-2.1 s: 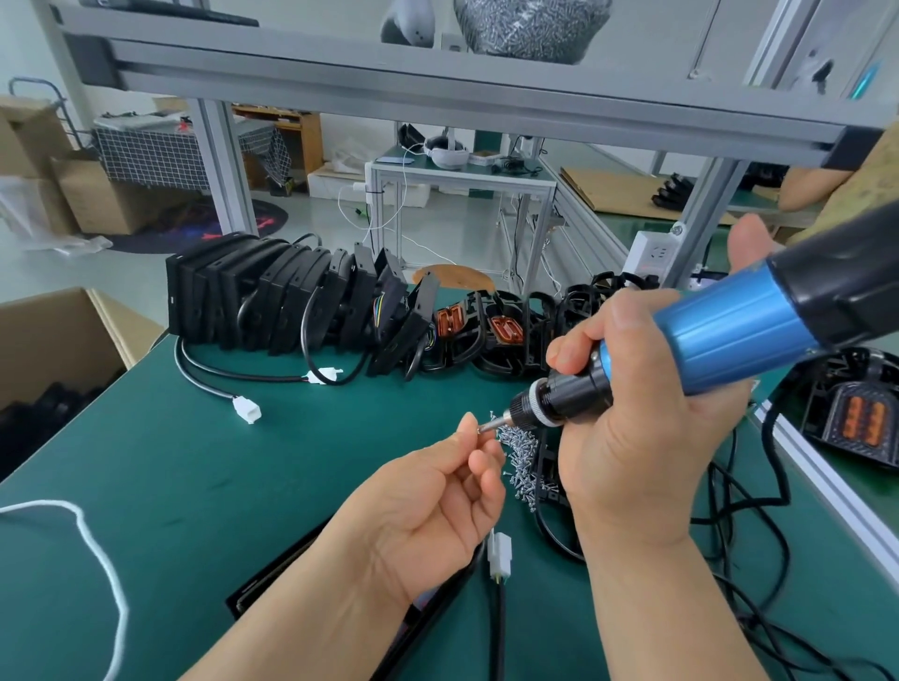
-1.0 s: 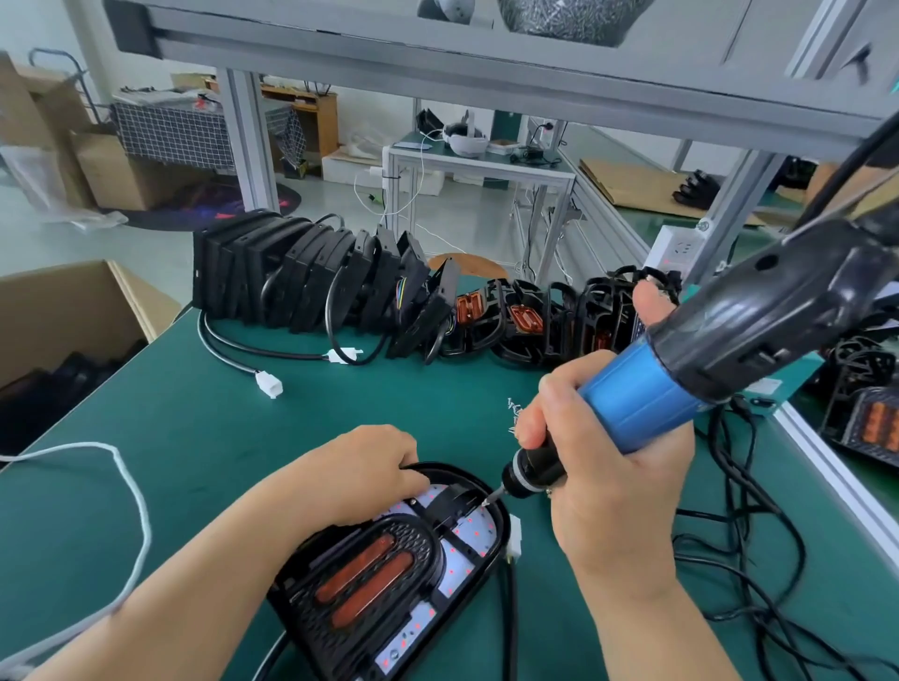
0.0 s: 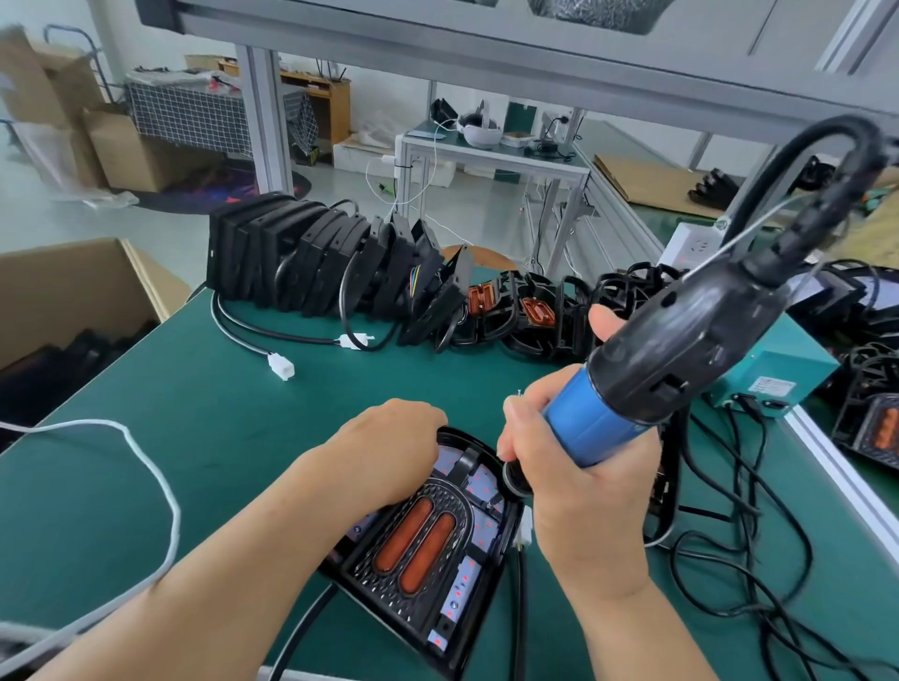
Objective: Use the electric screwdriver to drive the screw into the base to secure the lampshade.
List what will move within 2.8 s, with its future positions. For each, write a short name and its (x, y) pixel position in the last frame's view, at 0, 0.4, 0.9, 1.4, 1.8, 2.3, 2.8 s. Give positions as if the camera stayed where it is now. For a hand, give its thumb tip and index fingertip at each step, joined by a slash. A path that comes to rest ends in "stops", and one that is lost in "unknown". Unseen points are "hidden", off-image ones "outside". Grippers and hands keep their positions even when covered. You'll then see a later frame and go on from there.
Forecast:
blue and black electric screwdriver: (601, 407) (571, 436) (589, 425) (723, 371) (725, 368) (764, 355) (779, 355)
black lamp with orange-striped lampshade: (421, 541) (422, 546) (421, 549) (438, 560) (433, 558) (415, 455) (418, 476)
left hand: (415, 434)/(432, 436) (421, 441)/(428, 446) (417, 439)/(441, 437) (385, 421)/(353, 449) (424, 436)/(425, 452) (323, 411)/(322, 429) (524, 410)/(528, 420)
right hand: (516, 399)/(529, 429) (471, 431)/(516, 414) (496, 425)/(525, 418) (637, 347)/(699, 334) (639, 343)/(695, 327) (678, 322)/(748, 312) (700, 319)/(771, 308)

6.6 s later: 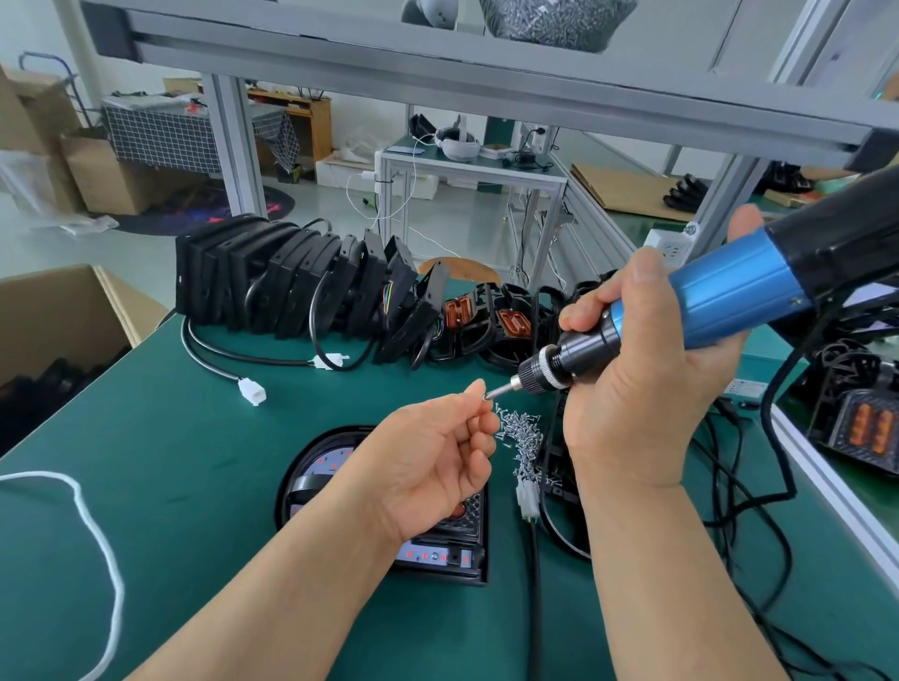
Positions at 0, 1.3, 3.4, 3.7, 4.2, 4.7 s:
blue and black electric screwdriver: (730, 288) (584, 350) (702, 368) (717, 364) (732, 346) (748, 327)
small silver screw: (483, 397) (457, 454) hidden hidden hidden hidden
small silver screw: hidden hidden hidden (527, 418) (504, 418) (494, 412)
left hand: (490, 390)/(494, 410) (441, 429)/(433, 441) (507, 431)/(502, 430) (513, 403)/(511, 411) (495, 417)/(513, 412) (488, 412)/(496, 423)
right hand: (642, 238)/(673, 221) (513, 330)/(567, 306) (638, 343)/(667, 354) (647, 337)/(670, 355) unknown

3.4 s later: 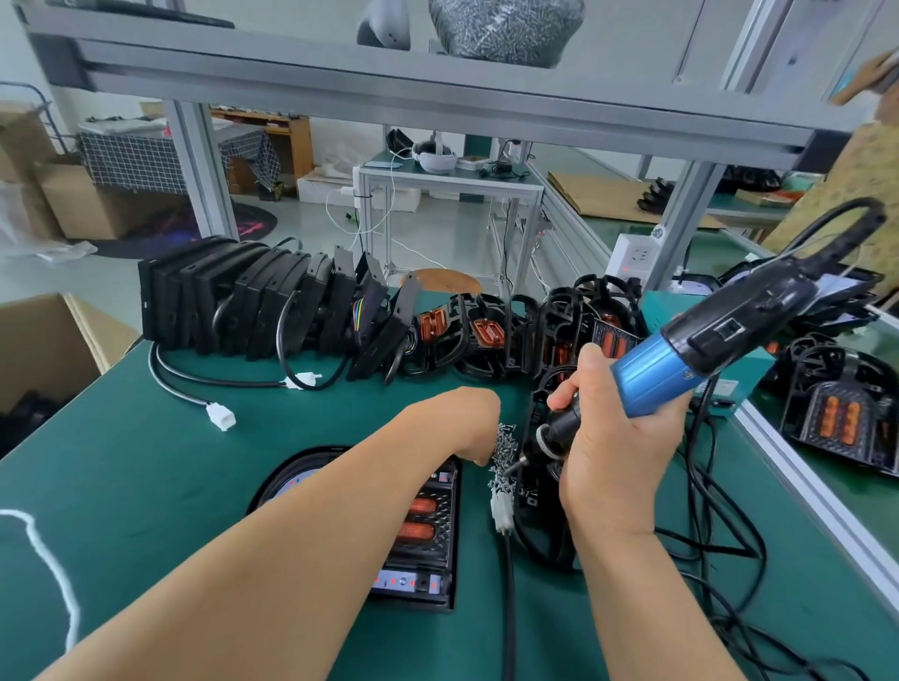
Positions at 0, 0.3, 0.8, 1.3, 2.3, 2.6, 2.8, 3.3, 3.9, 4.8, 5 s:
blue and black electric screwdriver: (656, 372) (669, 367) (682, 349) (695, 329) (682, 332) (672, 346) (670, 350) (628, 367) (569, 399) (529, 413) (530, 412)
black lamp with orange-striped lampshade: (386, 522) (386, 522) (386, 522) (386, 522) (386, 522) (386, 522) (369, 526) (374, 477) stops
small silver screw: hidden (498, 429) (468, 431) (458, 425) (446, 441) (443, 463) (448, 470) (437, 499) (426, 518) hidden hidden
left hand: (482, 442)/(476, 442) (483, 414)/(481, 423) (460, 431)/(477, 425) (452, 425)/(461, 436) (438, 400)/(466, 418) (420, 449)/(423, 412) (427, 476)/(423, 432) (417, 415)/(403, 403) stops

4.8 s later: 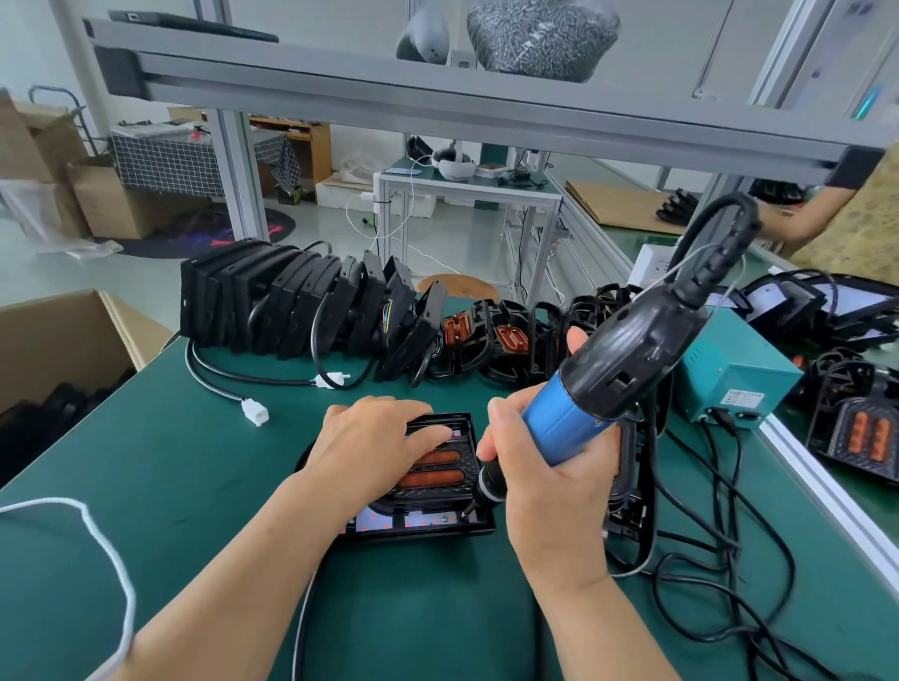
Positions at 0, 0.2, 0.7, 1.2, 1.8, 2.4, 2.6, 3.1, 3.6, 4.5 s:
blue and black electric screwdriver: (567, 417) (569, 416) (579, 413) (575, 412) (568, 411) (588, 401) (603, 384) (615, 397) (718, 441) (699, 472)
right hand: (496, 410)/(504, 419) (496, 408)/(507, 419) (493, 402)/(530, 400) (490, 406)/(528, 396) (489, 406)/(530, 399) (518, 394)/(553, 375) (546, 371)/(563, 372) (569, 404)/(598, 368) (677, 451)/(709, 413) (642, 401)/(653, 376)

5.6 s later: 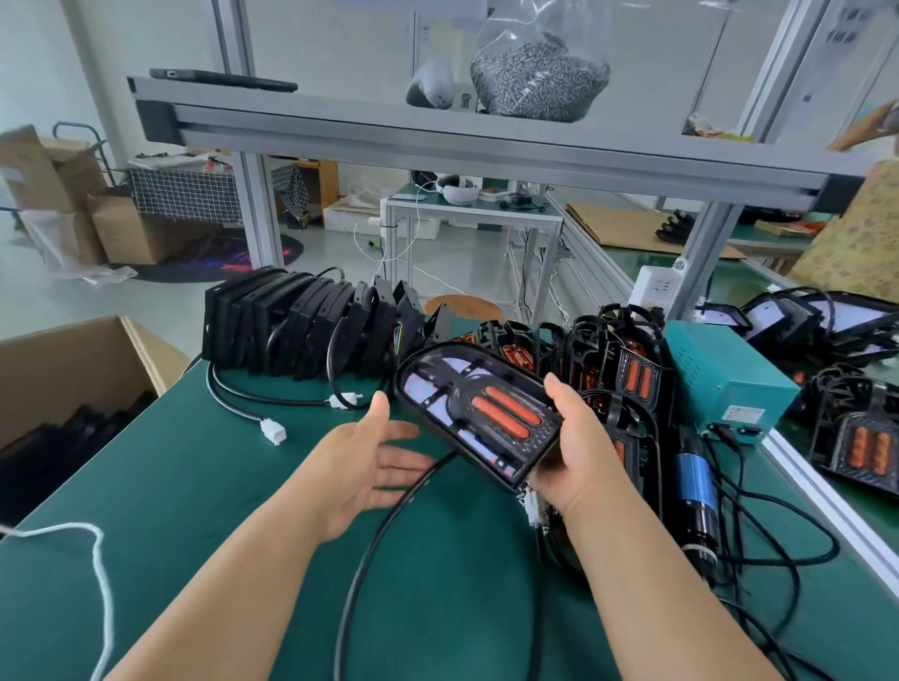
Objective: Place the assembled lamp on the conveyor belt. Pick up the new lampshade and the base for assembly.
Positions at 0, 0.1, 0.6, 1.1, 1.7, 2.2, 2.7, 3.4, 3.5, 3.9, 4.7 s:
black lamp with orange-striped lampshade: (480, 411) (498, 398) (477, 420) (413, 464) (426, 458) (397, 546) (694, 429) outside outside outside outside
left hand: (385, 394)/(423, 431) (406, 420)/(426, 444) (378, 392)/(402, 376) (371, 371)/(390, 380) (349, 365)/(364, 356) (426, 354)/(433, 340) (522, 331)/(611, 364) outside outside outside outside
right hand: (537, 377)/(506, 387) (554, 378)/(522, 386) (534, 395)/(487, 402) (461, 444)/(435, 446) (467, 427)/(458, 426) (463, 486)/(442, 447) (697, 428)/(673, 410) outside outside outside outside

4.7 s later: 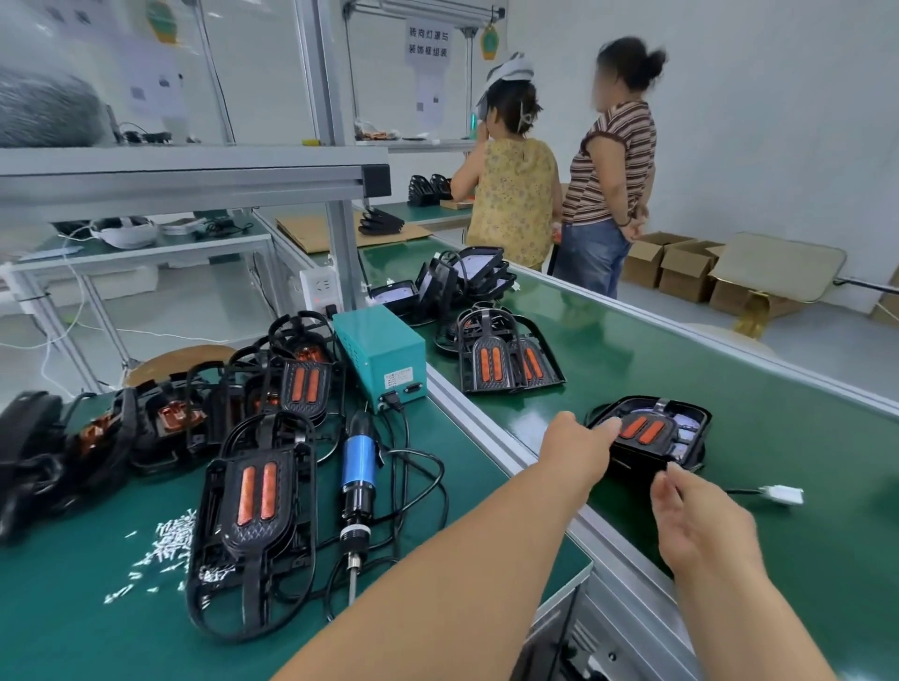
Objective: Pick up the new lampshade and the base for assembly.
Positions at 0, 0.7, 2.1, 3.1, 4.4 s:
black lamp with orange-striped lampshade: (652, 433) (568, 459) hidden hidden hidden
black lamp base with white LED board: (28, 463) (28, 463) (17, 463) (126, 483) (36, 651)
left hand: (614, 412)/(569, 410) (288, 443)/(315, 434) outside outside outside
right hand: (662, 468)/(675, 474) (291, 445)/(268, 441) (14, 487)/(61, 446) (123, 474)/(85, 484) outside

